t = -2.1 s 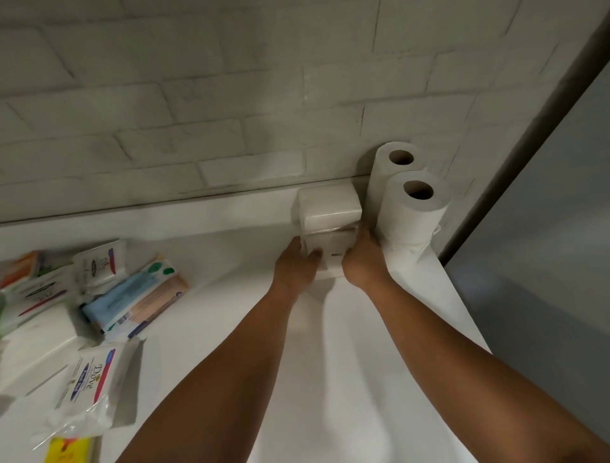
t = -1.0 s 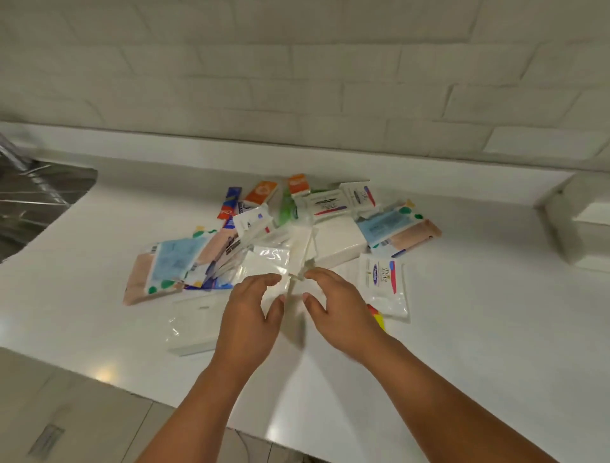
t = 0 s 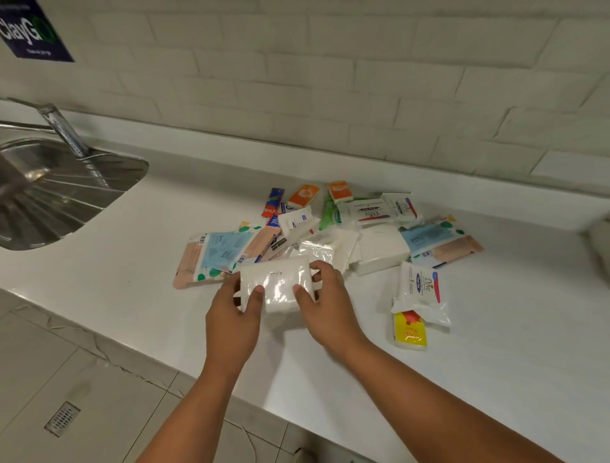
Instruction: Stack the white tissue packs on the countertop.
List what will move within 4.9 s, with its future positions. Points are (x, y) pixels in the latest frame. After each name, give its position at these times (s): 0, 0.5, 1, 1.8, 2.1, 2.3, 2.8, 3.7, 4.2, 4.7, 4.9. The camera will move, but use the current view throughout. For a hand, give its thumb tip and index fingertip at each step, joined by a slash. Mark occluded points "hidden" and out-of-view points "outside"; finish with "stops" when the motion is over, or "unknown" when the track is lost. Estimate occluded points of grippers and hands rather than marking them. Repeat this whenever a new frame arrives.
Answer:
white tissue pack: (276, 285) (425, 284) outside outside outside outside outside outside stops
white tissue pack: (381, 248) (381, 248) (381, 248) (381, 248) (381, 248) (381, 248) (381, 248) (381, 248) (380, 244) (383, 239) (397, 230)
left hand: (257, 286)/(245, 268) (415, 282)/(404, 263) (609, 311)/(602, 292) outside outside outside outside (473, 261)/(474, 246) (373, 264)/(372, 249) (384, 256)/(368, 233) (388, 244)/(378, 224)
right hand: (299, 286)/(308, 263) (467, 287)/(475, 265) outside outside outside outside outside (500, 268)/(500, 255) (396, 246)/(407, 232) (402, 231)/(410, 233) (419, 222)/(429, 223)

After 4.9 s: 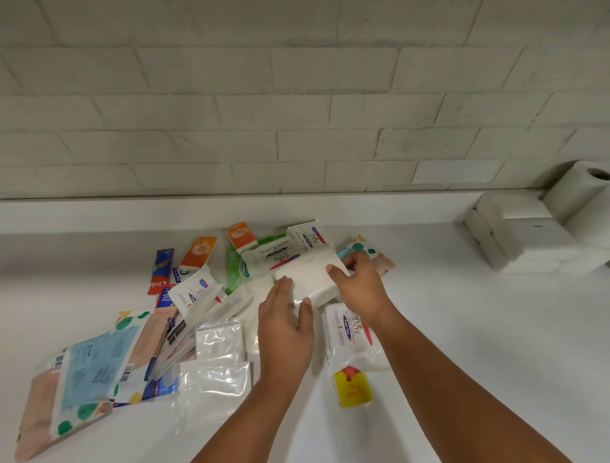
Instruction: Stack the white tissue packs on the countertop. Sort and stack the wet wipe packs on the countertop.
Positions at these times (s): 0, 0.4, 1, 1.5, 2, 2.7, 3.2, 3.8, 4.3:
white tissue pack: (310, 277) (374, 266) (518, 241) (532, 193) (520, 196) (522, 194) (523, 193) (528, 197) (528, 197)
left hand: (304, 301)/(289, 279) (358, 273)/(344, 260) (506, 243)/(506, 235) (531, 186)/(511, 189) (519, 185)/(485, 209) (519, 184)/(515, 208) (520, 178)/(493, 208) (490, 223)/(472, 215) (364, 302)/(353, 284)
right hand: (329, 263)/(340, 260) (403, 260)/(407, 251) (563, 236)/(552, 230) (570, 196)/(562, 194) (554, 191)/(540, 204) (556, 184)/(530, 208) (556, 180)/(556, 183) (511, 217)/(508, 203) (393, 302)/(390, 277)

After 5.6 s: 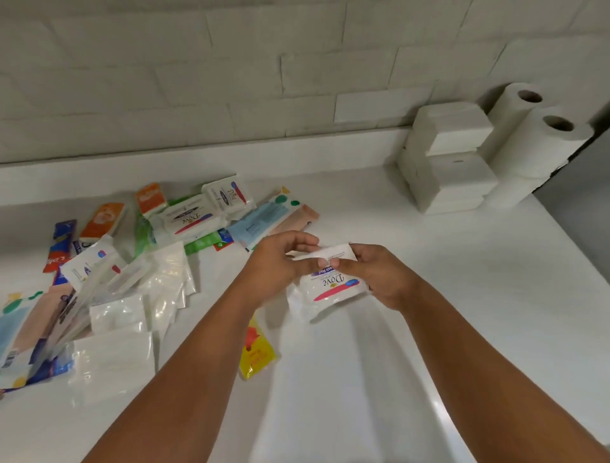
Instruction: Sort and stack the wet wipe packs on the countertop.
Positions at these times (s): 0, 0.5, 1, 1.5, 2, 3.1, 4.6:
white Dove wipe pack: (326, 279) (363, 223) (367, 191) (372, 181) stops
white Dove wipe pack: (188, 219) (188, 219) (188, 219) (188, 219) (188, 219) (194, 219) (272, 226)
left hand: (325, 265)/(318, 245) (355, 230)/(343, 221) (360, 182)/(344, 173) (369, 176)/(358, 169) (364, 168)/(348, 165) (170, 219)/(157, 210) (255, 214)/(239, 201)
right hand: (331, 262)/(327, 256) (380, 212)/(378, 214) (373, 195)/(384, 197) (382, 180)/(383, 174) (379, 175)/(382, 164) (216, 219)/(223, 210) (282, 231)/(283, 229)

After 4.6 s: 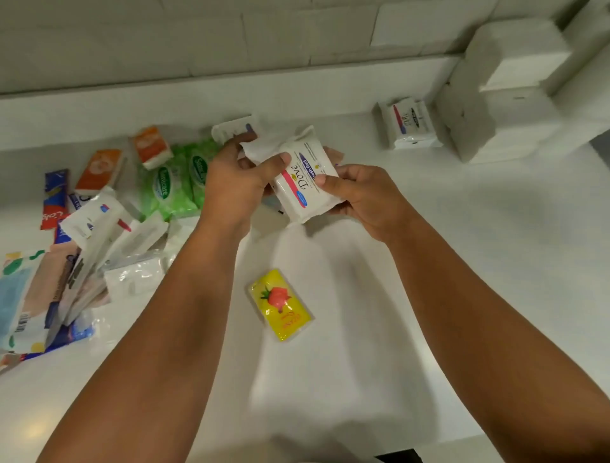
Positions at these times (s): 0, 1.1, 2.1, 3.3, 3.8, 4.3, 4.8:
white Dove wipe pack: (298, 176) (423, 178) (430, 174) stops
white Dove wipe pack: (236, 131) (236, 131) (236, 131) (242, 132) (267, 109) (381, 140) (422, 81)
left hand: (285, 160)/(264, 144) (412, 168)/(405, 170) (362, 158)/(361, 154) (240, 138)/(238, 155) (253, 112)/(240, 101) (378, 128)/(365, 96) (418, 86)/(409, 88)
right hand: (317, 181)/(316, 179) (449, 172)/(444, 173) (400, 153)/(400, 139) (258, 121)/(260, 110) (273, 122)/(304, 100) (402, 137)/(398, 127) (440, 91)/(430, 93)

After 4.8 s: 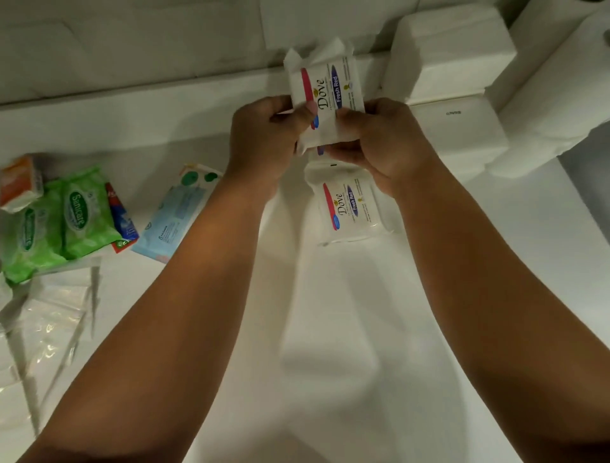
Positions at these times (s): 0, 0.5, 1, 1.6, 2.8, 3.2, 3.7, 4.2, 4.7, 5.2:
white Dove wipe pack: (325, 95) (335, 121) (334, 118) (336, 124) stops
white Dove wipe pack: outside outside outside outside outside outside outside outside (211, 265) (346, 244)
left hand: (313, 106)/(310, 105) (327, 123)/(325, 141) (325, 122)/(324, 135) (204, 155)/(205, 148) outside outside outside outside/(10, 260) (172, 260)/(191, 243) (335, 198)/(315, 183)
right hand: (340, 112)/(334, 112) (355, 134)/(347, 130) (355, 131)/(347, 126) (256, 162)/(251, 134) outside outside outside outside (246, 270)/(264, 218) (363, 232)/(353, 221)

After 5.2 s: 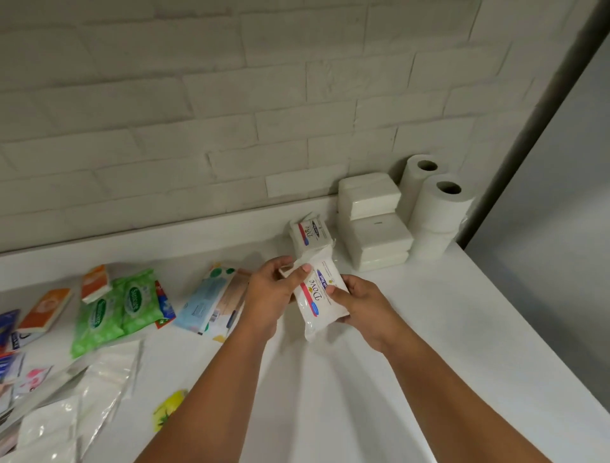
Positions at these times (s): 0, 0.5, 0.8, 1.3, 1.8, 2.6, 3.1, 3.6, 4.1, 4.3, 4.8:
white Dove wipe pack: (317, 292) (323, 269) (324, 270) (327, 274) (325, 271) (307, 274) stops
blue and peach wipe pack: (214, 302) (214, 302) (214, 302) (214, 302) (214, 302) (214, 302) (216, 296) (202, 306) (212, 300) (223, 307) (257, 302)
left hand: (309, 267)/(298, 262) (313, 276)/(313, 274) (313, 272)/(310, 273) (315, 264)/(303, 257) (309, 261)/(308, 248) (283, 260)/(275, 245) (194, 301)/(189, 290) (192, 303)/(195, 306) (189, 301)/(195, 290) (202, 297)/(198, 283) (248, 294)/(218, 261)
right hand: (327, 286)/(322, 282) (335, 268)/(334, 265) (331, 269)/(331, 262) (336, 256)/(327, 251) (331, 254)/(320, 244) (303, 253)/(301, 235) (227, 301)/(225, 292) (210, 300)/(207, 301) (207, 283)/(201, 281) (224, 288)/(217, 283) (256, 293)/(252, 278)

